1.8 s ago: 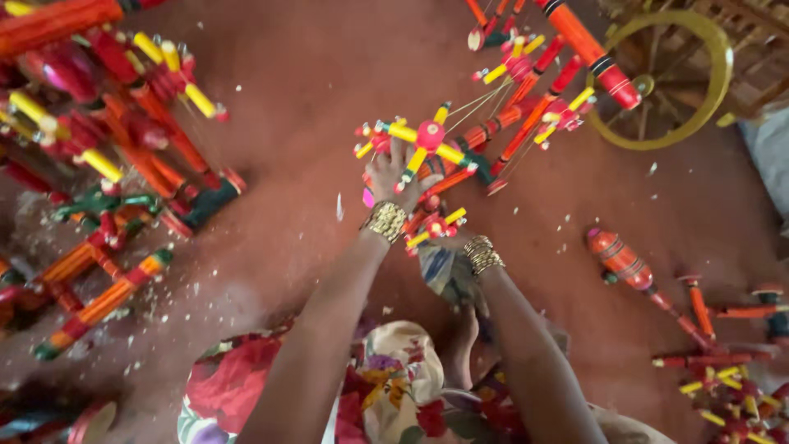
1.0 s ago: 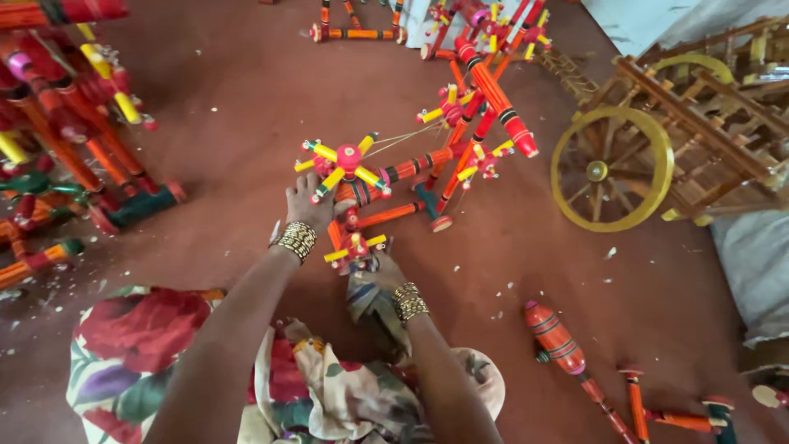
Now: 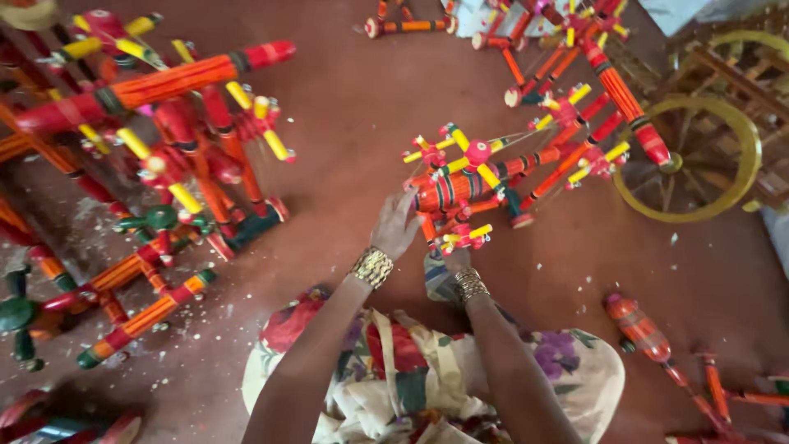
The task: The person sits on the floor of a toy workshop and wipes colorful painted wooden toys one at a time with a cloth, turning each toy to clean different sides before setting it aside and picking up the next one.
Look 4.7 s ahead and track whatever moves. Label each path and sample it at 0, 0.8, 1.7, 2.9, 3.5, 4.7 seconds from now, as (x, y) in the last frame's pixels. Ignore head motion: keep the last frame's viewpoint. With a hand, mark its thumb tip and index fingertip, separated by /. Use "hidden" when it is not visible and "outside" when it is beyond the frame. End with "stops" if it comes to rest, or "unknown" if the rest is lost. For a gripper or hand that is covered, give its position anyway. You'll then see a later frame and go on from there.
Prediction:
checked cloth: (441, 279) (422, 265) (470, 273) (499, 264) (491, 226) (452, 216)
orange wooden push walker with yellow spinners: (505, 170) (483, 141) (508, 149) (487, 151) (494, 137) (424, 101)
left hand: (428, 213)/(420, 176) (417, 206)/(373, 165) (413, 174)/(400, 143) (406, 165)/(401, 155) (421, 182)/(419, 165) (438, 153)/(412, 124)
right hand: (425, 229)/(435, 222) (405, 209)/(412, 191) (458, 212)/(462, 192) (520, 239)/(520, 221) (507, 177)/(522, 160) (437, 161)/(436, 157)

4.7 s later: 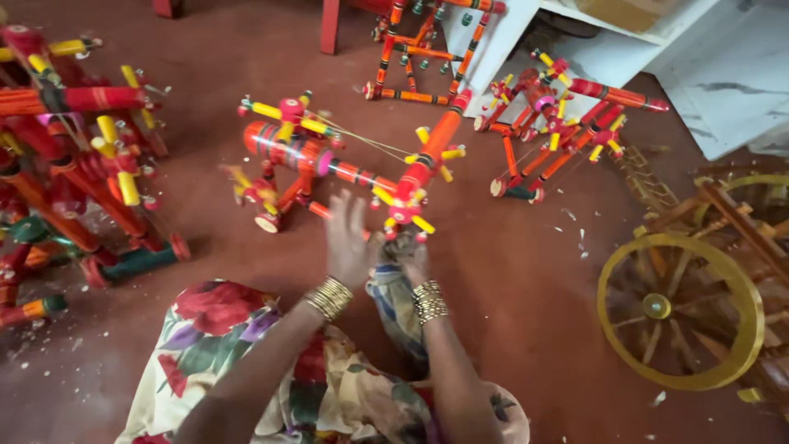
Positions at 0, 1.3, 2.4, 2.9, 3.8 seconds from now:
checked cloth: (397, 302) (296, 249) (427, 283) (408, 289) (438, 297)
orange wooden push walker with yellow spinners: (364, 178) (225, 119) (239, 132) stops
orange wooden push walker with yellow spinners: (557, 120) (557, 120) (560, 137) (508, 201) (446, 201)
left hand: (380, 234)/(355, 197) (254, 196)/(242, 190) (566, 108)/(575, 85) (478, 188)/(490, 158) (437, 281)/(440, 242)
right hand: (395, 239)/(397, 233) (287, 236)/(291, 206) (456, 261)/(476, 245) (473, 259)/(490, 254) (467, 290)/(483, 269)

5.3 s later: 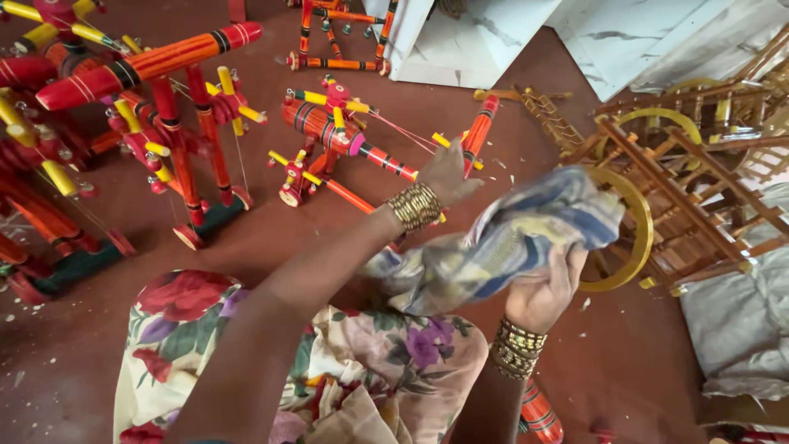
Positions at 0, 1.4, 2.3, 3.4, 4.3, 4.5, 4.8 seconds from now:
checked cloth: (512, 241) (407, 208) (391, 246) (363, 265) (387, 233) (369, 252) (366, 261)
orange wooden push walker with yellow spinners: (392, 163) (359, 167) (358, 155) (362, 154) (355, 147) stops
left hand: (484, 179)/(459, 146) (376, 203)/(380, 171) (406, 171)/(397, 138) (402, 177)/(393, 141) (400, 169)/(392, 134) stops
right hand: (563, 256)/(580, 225) (435, 138)/(439, 138) (397, 217)/(410, 188) (366, 231)/(395, 208) (398, 190)/(421, 169) (386, 221)/(402, 204) (388, 245)/(408, 225)

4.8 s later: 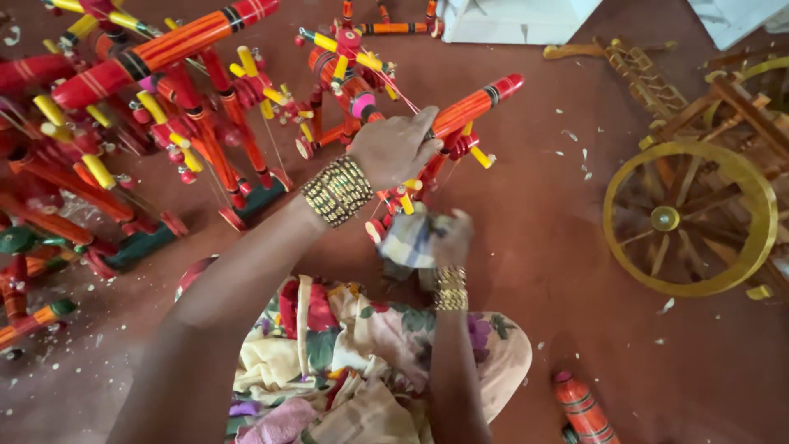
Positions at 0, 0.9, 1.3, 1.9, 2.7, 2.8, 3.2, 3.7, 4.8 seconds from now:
checked cloth: (409, 244) (396, 230) (399, 250) (394, 255) (367, 238) (359, 231) (340, 231) (378, 236) (379, 243)
orange wooden push walker with yellow spinners: (382, 126) (384, 124) (387, 127) (384, 126) (380, 129) (380, 129) (371, 124) (400, 142) (401, 142)
left hand: (437, 145)/(430, 106) (438, 145)/(430, 103) (434, 149)/(427, 106) (438, 149)/(430, 109) (353, 217)/(342, 182) (350, 231)/(354, 213) (332, 202)/(333, 188) (378, 227)/(368, 205) (388, 231)/(400, 215)
right hand: (434, 228)/(456, 208) (403, 213)/(427, 194) (405, 226)/(418, 205) (402, 227)/(420, 203) (368, 254)/(388, 212) (356, 252)/(367, 209) (367, 136)/(383, 139) (469, 143)/(481, 134) (464, 158)/(466, 137)

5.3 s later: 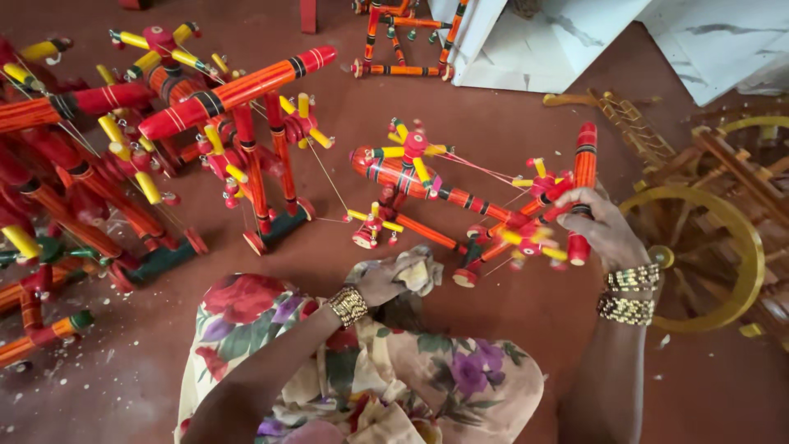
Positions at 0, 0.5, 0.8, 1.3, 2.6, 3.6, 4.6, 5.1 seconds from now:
checked cloth: (407, 277) (420, 287) (480, 283) (458, 243) (527, 274) (505, 291) (452, 296) (453, 279)
orange wooden push walker with yellow spinners: (469, 201) (446, 191) (446, 191) (417, 177) (488, 200) (486, 218) stops
left hand: (409, 287)/(423, 255) (430, 266)/(440, 249) (327, 206)/(328, 202) (336, 210)/(315, 198) (365, 209)/(334, 189) (393, 253)/(385, 206) (408, 255)/(402, 203) (406, 256)/(401, 210)
right hand: (558, 216)/(556, 199) (416, 280)/(437, 238) (501, 264)/(530, 239) (474, 202)/(477, 162) (561, 234)/(559, 199) (521, 271)/(546, 253) (440, 286)/(449, 261) (432, 266)/(451, 238)

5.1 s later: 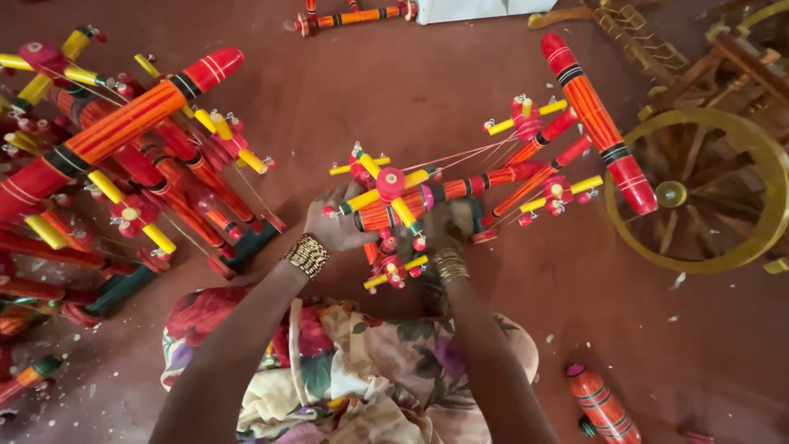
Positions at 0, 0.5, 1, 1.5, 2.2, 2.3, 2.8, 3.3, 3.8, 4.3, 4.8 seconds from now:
checked cloth: (441, 247) (448, 263) (574, 213) (492, 161) (470, 204) (476, 198) (465, 209) (500, 175) (514, 182) (466, 230) (502, 265)
left hand: (378, 237)/(365, 187) (378, 235)/(362, 181) (383, 233)/(368, 178) (380, 234)/(370, 186) (382, 234)/(368, 183) (384, 233)/(370, 184) (384, 234)/(376, 195) (388, 232)/(374, 180) (389, 233)/(375, 185) (395, 229)/(384, 179) (360, 228)/(326, 194)
right hand: (418, 235)/(434, 203) (439, 255)/(457, 230) (579, 200)/(646, 179) (510, 95)/(531, 60) (477, 180)/(506, 154) (492, 165)/(516, 144) (475, 209)/(508, 190) (510, 159)/(542, 138) (516, 185)/(567, 175) (465, 231)/(487, 205) (524, 266)/(544, 250)

